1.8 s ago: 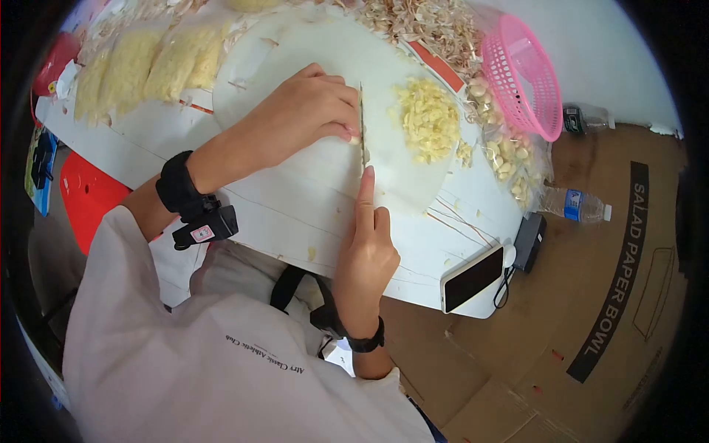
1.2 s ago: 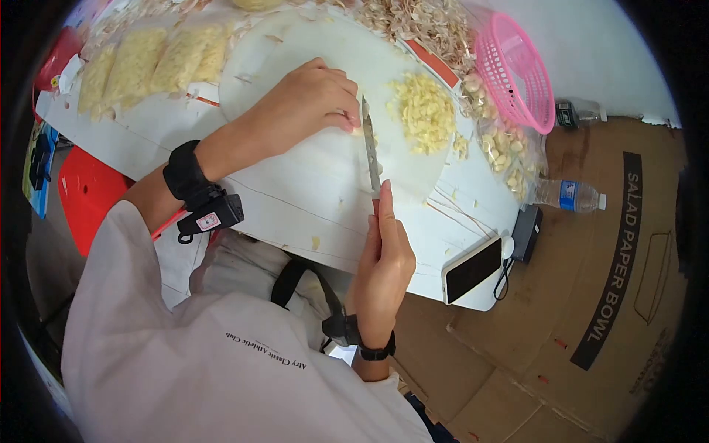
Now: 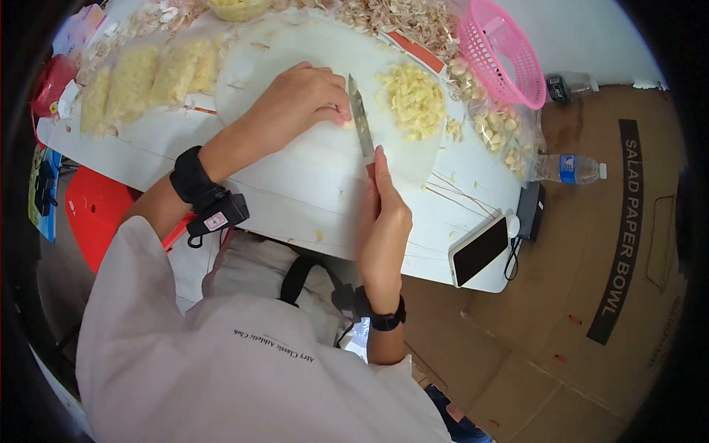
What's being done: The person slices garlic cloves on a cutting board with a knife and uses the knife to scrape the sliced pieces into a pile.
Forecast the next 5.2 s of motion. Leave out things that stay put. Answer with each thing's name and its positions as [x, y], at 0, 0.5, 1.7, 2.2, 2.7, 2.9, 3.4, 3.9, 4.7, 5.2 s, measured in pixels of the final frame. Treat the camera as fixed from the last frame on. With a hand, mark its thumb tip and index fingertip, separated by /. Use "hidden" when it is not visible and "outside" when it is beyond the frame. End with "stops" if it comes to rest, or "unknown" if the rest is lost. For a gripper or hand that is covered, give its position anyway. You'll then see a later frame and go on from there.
small knife with red handle: [368, 148] [364, 161] [367, 165] [358, 136] [369, 156] [367, 162] [369, 164] [358, 140] [371, 168] [370, 167]
right hand: [368, 186]/[382, 144] [366, 205]/[382, 161] [371, 204]/[386, 166] [362, 189]/[367, 147] [371, 196]/[386, 159] [373, 206]/[384, 168] [371, 204]/[387, 169] [361, 193]/[369, 154] [374, 207]/[387, 171] [374, 207]/[388, 167]

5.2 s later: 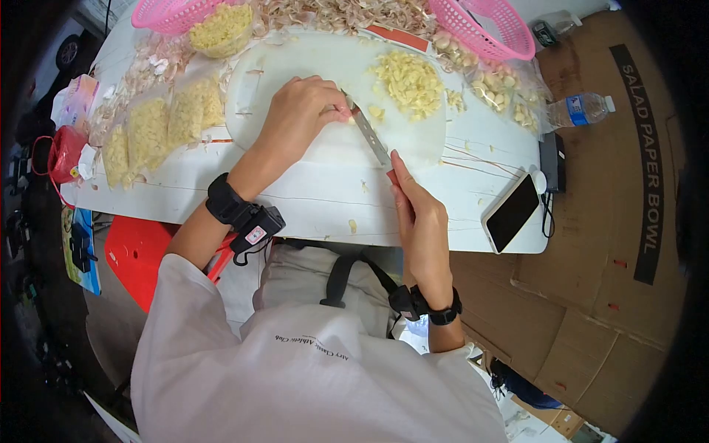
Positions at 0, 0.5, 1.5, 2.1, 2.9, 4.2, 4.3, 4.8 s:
small knife with red handle: [381, 154] [368, 140] [379, 154] [383, 152] [371, 147] [375, 150] stops
right hand: [395, 190]/[397, 150] [389, 188]/[383, 143] [398, 194]/[393, 159] [399, 187]/[401, 151] [387, 188]/[384, 151] [389, 185]/[390, 148] stops

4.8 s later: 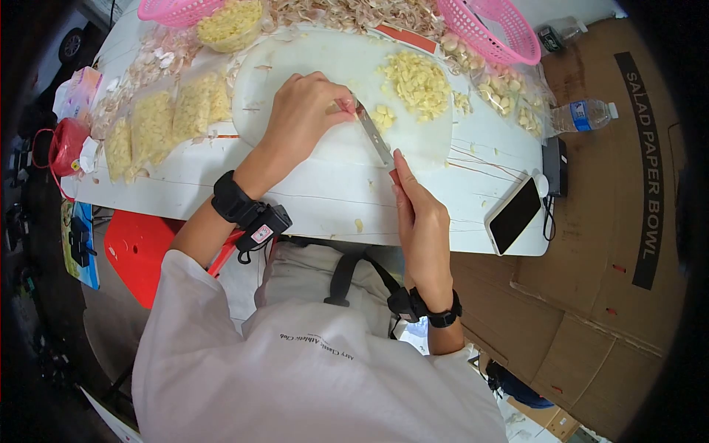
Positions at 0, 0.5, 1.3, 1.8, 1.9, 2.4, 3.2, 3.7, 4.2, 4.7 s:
small knife with red handle: [383, 152] [367, 130] [379, 151] [376, 147] [374, 145] [380, 151] stops
right hand: [395, 191]/[399, 151] [382, 180]/[378, 145] [388, 188]/[392, 146] [388, 188]/[388, 151] [387, 185]/[386, 147] [395, 190]/[395, 149] [387, 189]/[394, 150] [378, 201]/[382, 159] [389, 196]/[392, 151] [382, 194]/[390, 153]

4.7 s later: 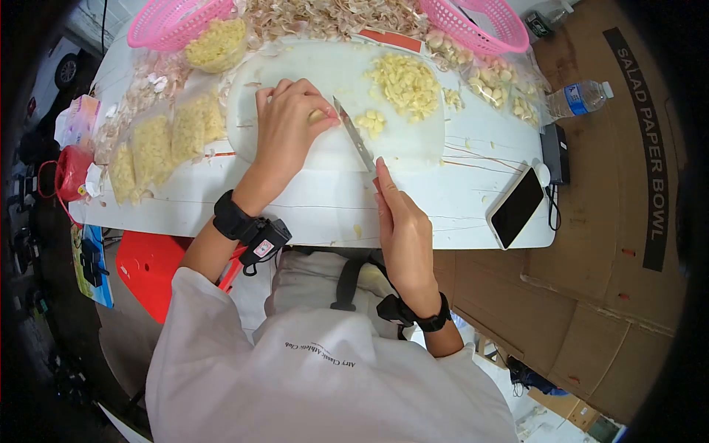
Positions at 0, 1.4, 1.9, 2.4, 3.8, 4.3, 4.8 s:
small knife with red handle: [367, 158] [366, 154] [359, 147] [374, 154] [428, 145] [382, 158] [365, 164]
small batch of garlic slices: [370, 123] [370, 123] [370, 123] [370, 122] [414, 103] stops
left hand: [332, 121]/[327, 118] [327, 107]/[324, 98] [317, 103]/[337, 92] [313, 98]/[328, 83] [332, 114]/[336, 103] [317, 124]/[306, 100] [305, 122]/[303, 103]
right hand: [377, 199]/[381, 158] [376, 196]/[379, 155] [382, 200]/[373, 151] [394, 196]/[392, 159] [442, 182]/[443, 147] [398, 197]/[394, 155] [386, 204]/[380, 162]

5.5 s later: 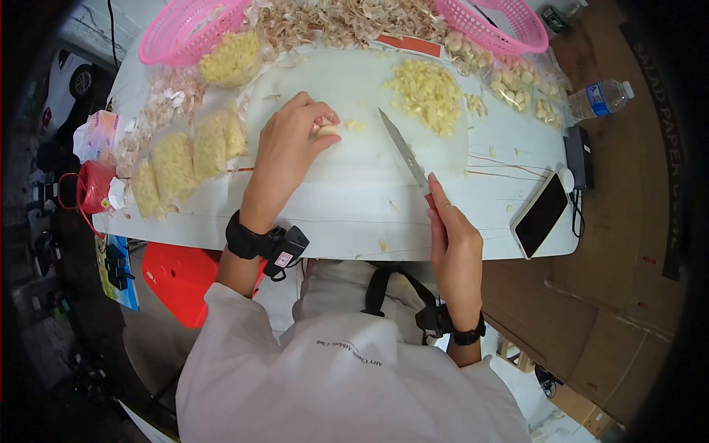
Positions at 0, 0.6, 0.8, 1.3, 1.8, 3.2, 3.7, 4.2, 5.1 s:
small knife with red handle: [417, 172] [372, 151] [372, 154] [393, 168] [439, 158] [407, 183] [392, 160] [404, 182] [403, 172]
peeled garlic clove: [329, 130] [324, 132] [322, 130] [308, 99] [353, 129] [371, 136] stops
left hand: [335, 139]/[332, 125] [328, 137]/[324, 127] [326, 133]/[323, 124] [315, 100]/[308, 82] [356, 133]/[351, 127] [361, 142]/[365, 131] stops
right hand: [429, 213]/[434, 172] [399, 198]/[383, 154] [398, 199]/[386, 156] [408, 206]/[407, 165] [447, 195]/[453, 161] [416, 223]/[419, 185] [410, 218]/[400, 168] [417, 227]/[417, 184] [416, 219]/[415, 178]

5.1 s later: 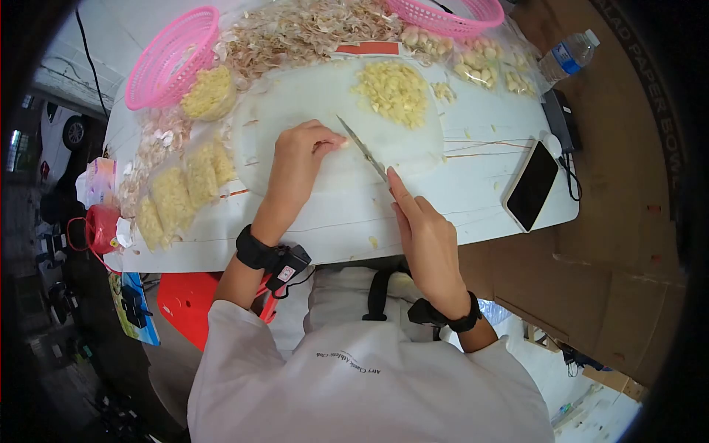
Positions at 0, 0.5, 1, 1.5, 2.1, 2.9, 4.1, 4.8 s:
small knife with red handle: [379, 168] [362, 159] [371, 153] [375, 168] [360, 147] [372, 169] [378, 173] [377, 163]
right hand: [400, 212]/[390, 172] [392, 214]/[375, 167] [399, 197]/[383, 153] [407, 216]/[387, 170] [388, 193]/[372, 150] [403, 221]/[383, 173] [402, 219]/[389, 176] [404, 204]/[391, 161]

